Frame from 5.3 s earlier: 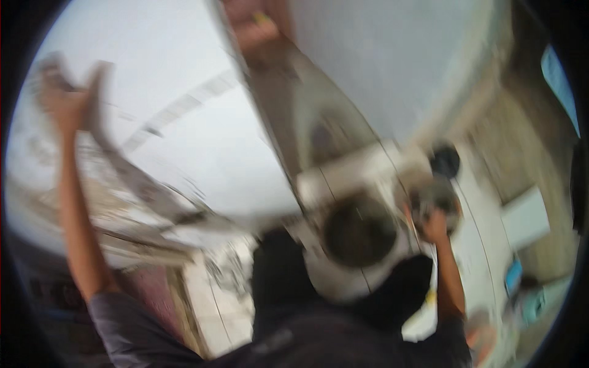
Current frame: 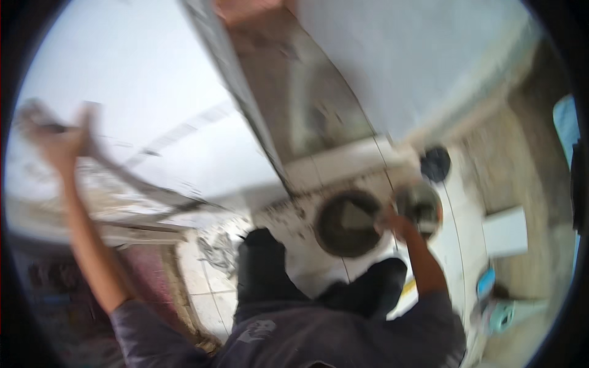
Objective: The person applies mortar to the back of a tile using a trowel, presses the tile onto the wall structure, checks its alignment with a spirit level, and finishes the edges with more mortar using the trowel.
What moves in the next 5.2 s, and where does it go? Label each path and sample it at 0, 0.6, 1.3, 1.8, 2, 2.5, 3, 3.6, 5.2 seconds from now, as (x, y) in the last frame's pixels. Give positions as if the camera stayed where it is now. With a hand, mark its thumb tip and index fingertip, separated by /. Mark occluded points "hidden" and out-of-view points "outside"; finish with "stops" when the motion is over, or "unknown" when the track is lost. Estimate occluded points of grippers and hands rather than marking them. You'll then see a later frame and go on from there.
flat-bladed scraper trowel: (365, 220) (426, 161) hidden hidden hidden hidden (376, 260) (365, 229) (418, 215)
right hand: (377, 223)/(375, 223) (472, 247)/(435, 198) unknown

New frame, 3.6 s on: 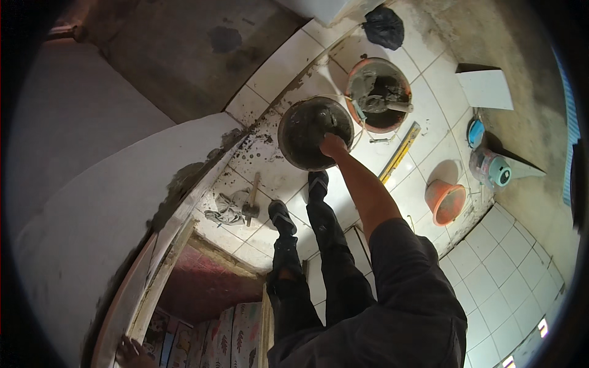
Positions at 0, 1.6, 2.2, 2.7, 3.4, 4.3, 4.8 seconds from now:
flat-bladed scraper trowel: (326, 129) (363, 191) hidden outside hidden hidden hidden
left hand: outside/(109, 347) (129, 324)/(128, 308) (111, 337)/(114, 322) (108, 340)/(114, 335) (99, 340)/(111, 309) (102, 339)/(113, 310) (103, 341)/(117, 311)
right hand: (322, 141)/(325, 144) (372, 230)/(375, 216) outside outside unknown

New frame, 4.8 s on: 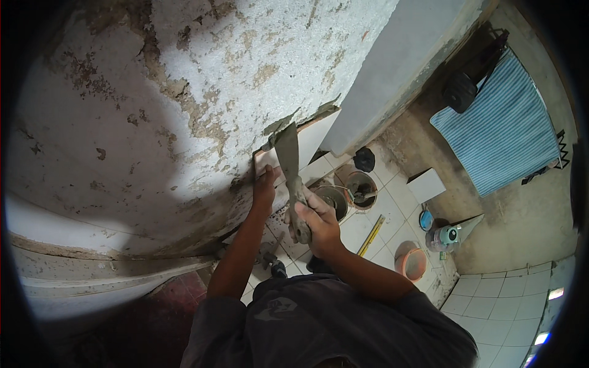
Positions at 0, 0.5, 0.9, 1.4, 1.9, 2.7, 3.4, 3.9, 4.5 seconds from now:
flat-bladed scraper trowel: (291, 169) (287, 143) (303, 161) (305, 151) (304, 166) (327, 153) (292, 168) (308, 143) (334, 145)
right hand: (295, 205)/(290, 186) (285, 171)/(297, 151) (318, 198)/(321, 172) (305, 177)/(298, 168) (319, 187)/(299, 183) (349, 182)/(346, 156) (300, 187)/(291, 180) (310, 175)/(321, 152) (335, 170)/(335, 156)

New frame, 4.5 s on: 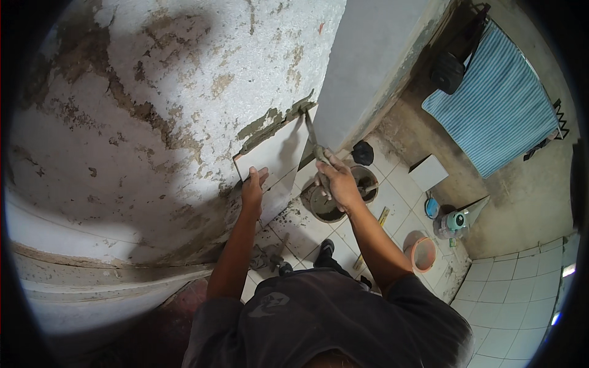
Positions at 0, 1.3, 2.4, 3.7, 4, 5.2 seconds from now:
flat-bladed scraper trowel: (314, 141) (341, 197) (330, 204) (331, 215) (324, 202) (294, 182)
left hand: (251, 168)/(266, 169) (227, 185)/(235, 189) (255, 190)/(256, 169) (239, 197)/(227, 190) (243, 200)/(241, 181) (250, 197)/(239, 184)
right hand: (317, 165)/(318, 152) (348, 206)/(342, 206) (327, 208)/(328, 207) (340, 214)/(336, 215) (334, 205)/(328, 204) (298, 201)/(300, 189)

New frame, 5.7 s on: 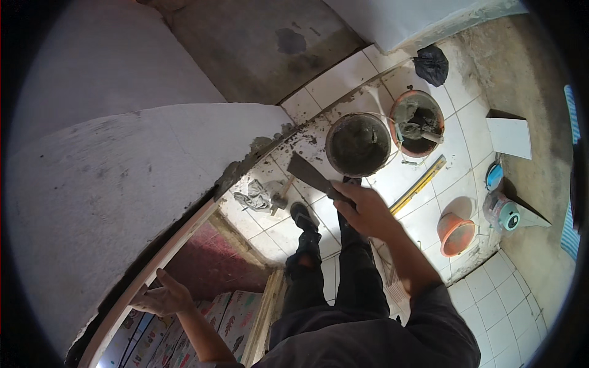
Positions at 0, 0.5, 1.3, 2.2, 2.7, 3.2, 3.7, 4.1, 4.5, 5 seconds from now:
flat-bladed scraper trowel: (316, 179) (260, 185) (246, 221) (353, 141) (353, 151) (352, 161) (359, 143) (349, 148) (355, 156) (362, 177)
left hand: (155, 268)/(121, 294) (163, 264)/(130, 281) (164, 259)/(130, 274) (135, 283)/(112, 302) (133, 280)/(110, 297) (132, 283)/(109, 299) (131, 287)/(108, 301) (128, 288)/(105, 301) (139, 291)/(122, 303) (168, 274)/(142, 281)
right hand: (338, 202)/(334, 181) (300, 219)/(286, 188) (283, 266)/(272, 234) (350, 150)/(350, 145) (348, 156)/(347, 157) (364, 163)/(358, 161) (353, 157)/(354, 158) (350, 159)/(350, 157) (364, 166)/(365, 153) (365, 197)/(367, 181)

